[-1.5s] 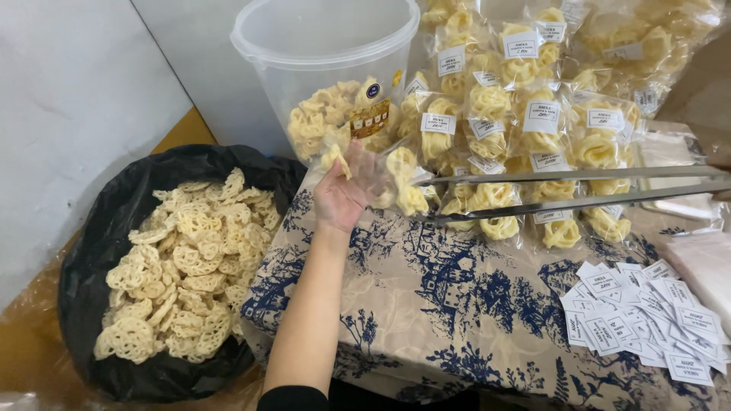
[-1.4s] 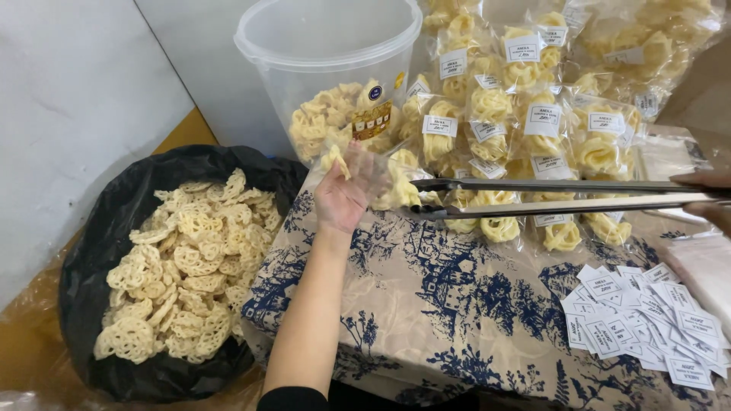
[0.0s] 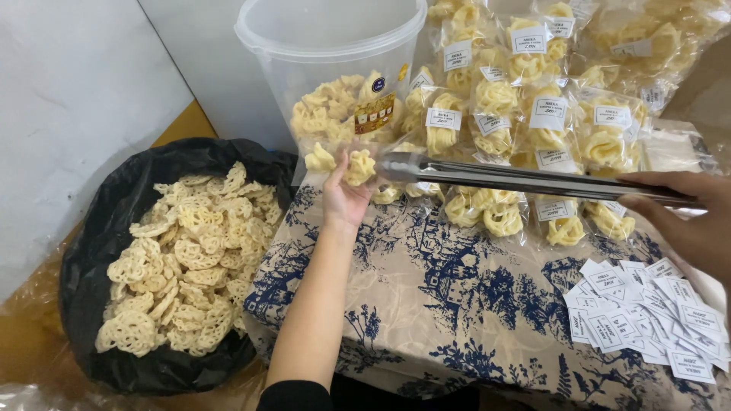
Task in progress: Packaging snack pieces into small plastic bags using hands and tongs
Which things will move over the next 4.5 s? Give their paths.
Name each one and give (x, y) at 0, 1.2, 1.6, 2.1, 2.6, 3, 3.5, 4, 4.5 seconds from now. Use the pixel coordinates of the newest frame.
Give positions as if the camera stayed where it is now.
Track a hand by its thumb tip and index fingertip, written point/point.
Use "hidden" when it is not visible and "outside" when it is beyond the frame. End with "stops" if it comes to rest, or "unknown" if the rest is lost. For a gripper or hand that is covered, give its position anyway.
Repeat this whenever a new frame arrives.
metal tongs: (543, 183) (363, 51) (368, 63) stops
clear bag with snacks: (352, 166) (331, 171) (336, 168) (407, 177) (488, 185) (482, 182) (507, 196) (538, 205) (554, 205)
white paper label: hidden hidden hidden hidden (631, 261) (594, 216) (568, 211) (595, 216) (605, 214)
yellow curled snack piece: (360, 167) (330, 171) (332, 170) (406, 180) (487, 186) (479, 180) (510, 196) (544, 206) (542, 203)
left hand: (351, 156)/(349, 145) (323, 162)/(322, 157) (324, 159)/(325, 157) (397, 165)/(405, 158) (486, 171)/(490, 165) (477, 166)/(484, 158) (518, 195)/(514, 185) (525, 188)/(526, 178) (535, 203)/(534, 190)
right hand: (623, 198)/(621, 175) (396, 0)/outside (423, 19)/outside (660, 260)/(658, 249) (635, 264)/(641, 259) (593, 227)/(597, 209) (596, 210)/(578, 206) (595, 223)/(597, 208) (614, 231)/(620, 195)

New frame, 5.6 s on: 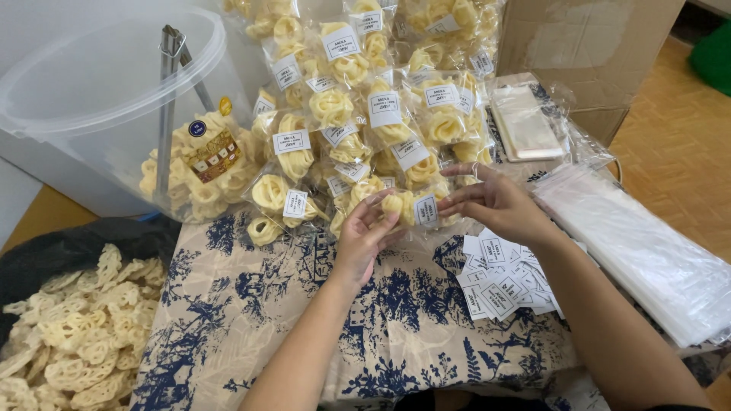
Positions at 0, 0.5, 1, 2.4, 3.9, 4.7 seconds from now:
clear bag with snacks: (400, 209) (401, 201) (425, 211) (393, 235) outside hidden
white paper label: (425, 209) (402, 203) (436, 220) (404, 242) outside hidden
left hand: (399, 215)/(393, 193) (379, 208)/(381, 186) (391, 209)/(390, 190) (375, 215)/(377, 216) (398, 245)/(435, 224) (418, 228)/(419, 212)
right hand: (462, 213)/(441, 176) (544, 138)/(541, 123) (475, 173)/(471, 172) (436, 197)/(431, 202) (407, 46)/(452, 7) (567, 150)/(571, 148)

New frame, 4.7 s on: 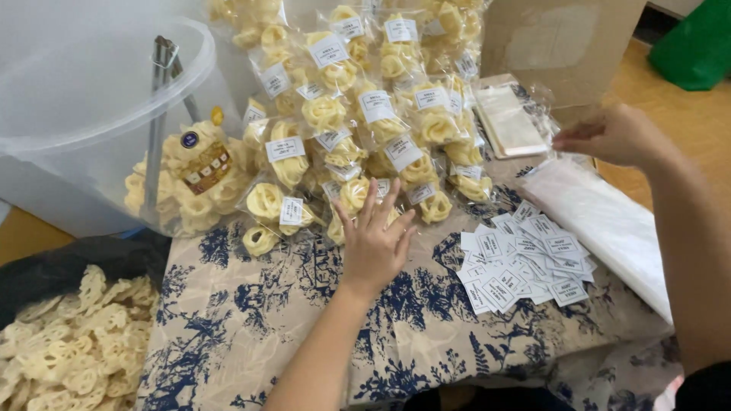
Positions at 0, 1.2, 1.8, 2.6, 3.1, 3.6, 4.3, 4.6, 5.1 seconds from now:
clear plastic bag: (546, 160) (558, 133) (379, 220) (378, 242) (380, 238) (386, 240) (380, 235) (382, 159) (383, 161)
left hand: (417, 228)/(417, 212) (431, 236)/(419, 199) (344, 197)/(345, 194) (376, 206)/(373, 201) (384, 212)/(373, 201) (392, 219)/(381, 212) (387, 214)/(385, 200) (347, 211)/(333, 184) (332, 200)/(327, 180)
right hand: (553, 145)/(557, 143) (589, 150)/(587, 142) (384, 220)/(375, 186) (383, 207)/(376, 179) (381, 197)/(378, 177) (386, 218)/(387, 203) (384, 198)/(385, 221) (454, 113)/(408, 142) (467, 115)/(418, 139)

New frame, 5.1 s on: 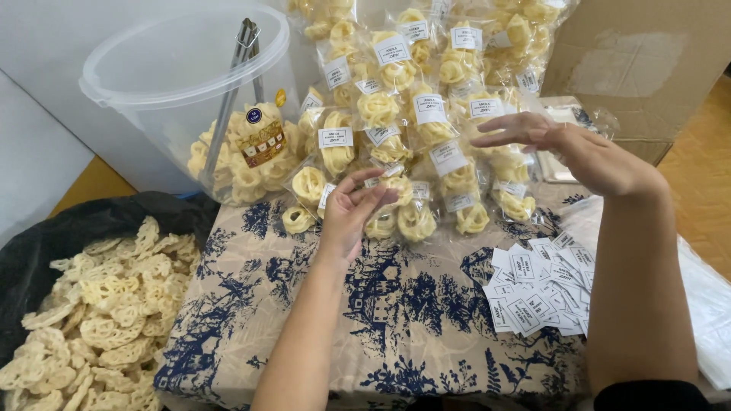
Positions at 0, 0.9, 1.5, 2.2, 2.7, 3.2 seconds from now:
left hand: (382, 192)/(380, 173) (394, 202)/(398, 188) (399, 204)/(393, 210) (384, 193)/(382, 173) (381, 193)/(375, 168) (396, 203)/(384, 180)
right hand: (538, 126)/(480, 145) (555, 137)/(478, 147) (532, 150)/(469, 161) (558, 138)/(490, 138) (565, 136)/(496, 142) (567, 132)/(494, 135)

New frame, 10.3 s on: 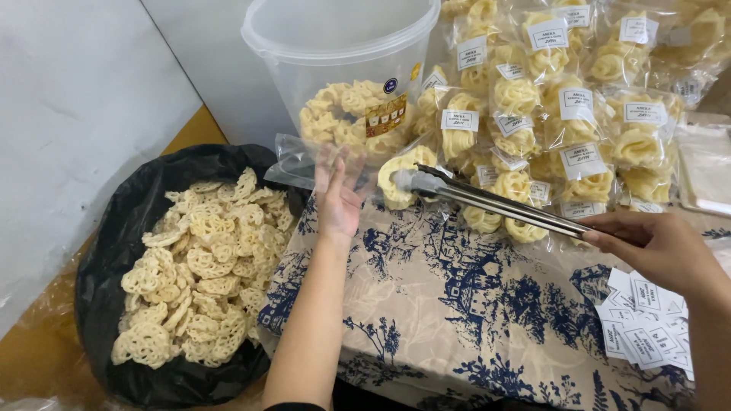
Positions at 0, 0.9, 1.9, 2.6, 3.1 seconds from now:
metal tongs: (508, 208) (500, 201) (478, 210) (483, 211) (480, 205)
clear plastic bag: (331, 169) (325, 165) (341, 166) (346, 164) (355, 158)
yellow curled snack piece: (399, 180) (377, 172) (357, 167) (358, 165) (360, 148)
left hand: (343, 163)/(331, 143) (371, 172)/(352, 160) (344, 163)/(347, 160) (365, 169)/(359, 158) (371, 171)/(363, 161)
right hand: (588, 242)/(582, 227) (570, 240)/(566, 222) (545, 246)/(539, 228) (556, 248)/(550, 233) (549, 247)/(543, 234)

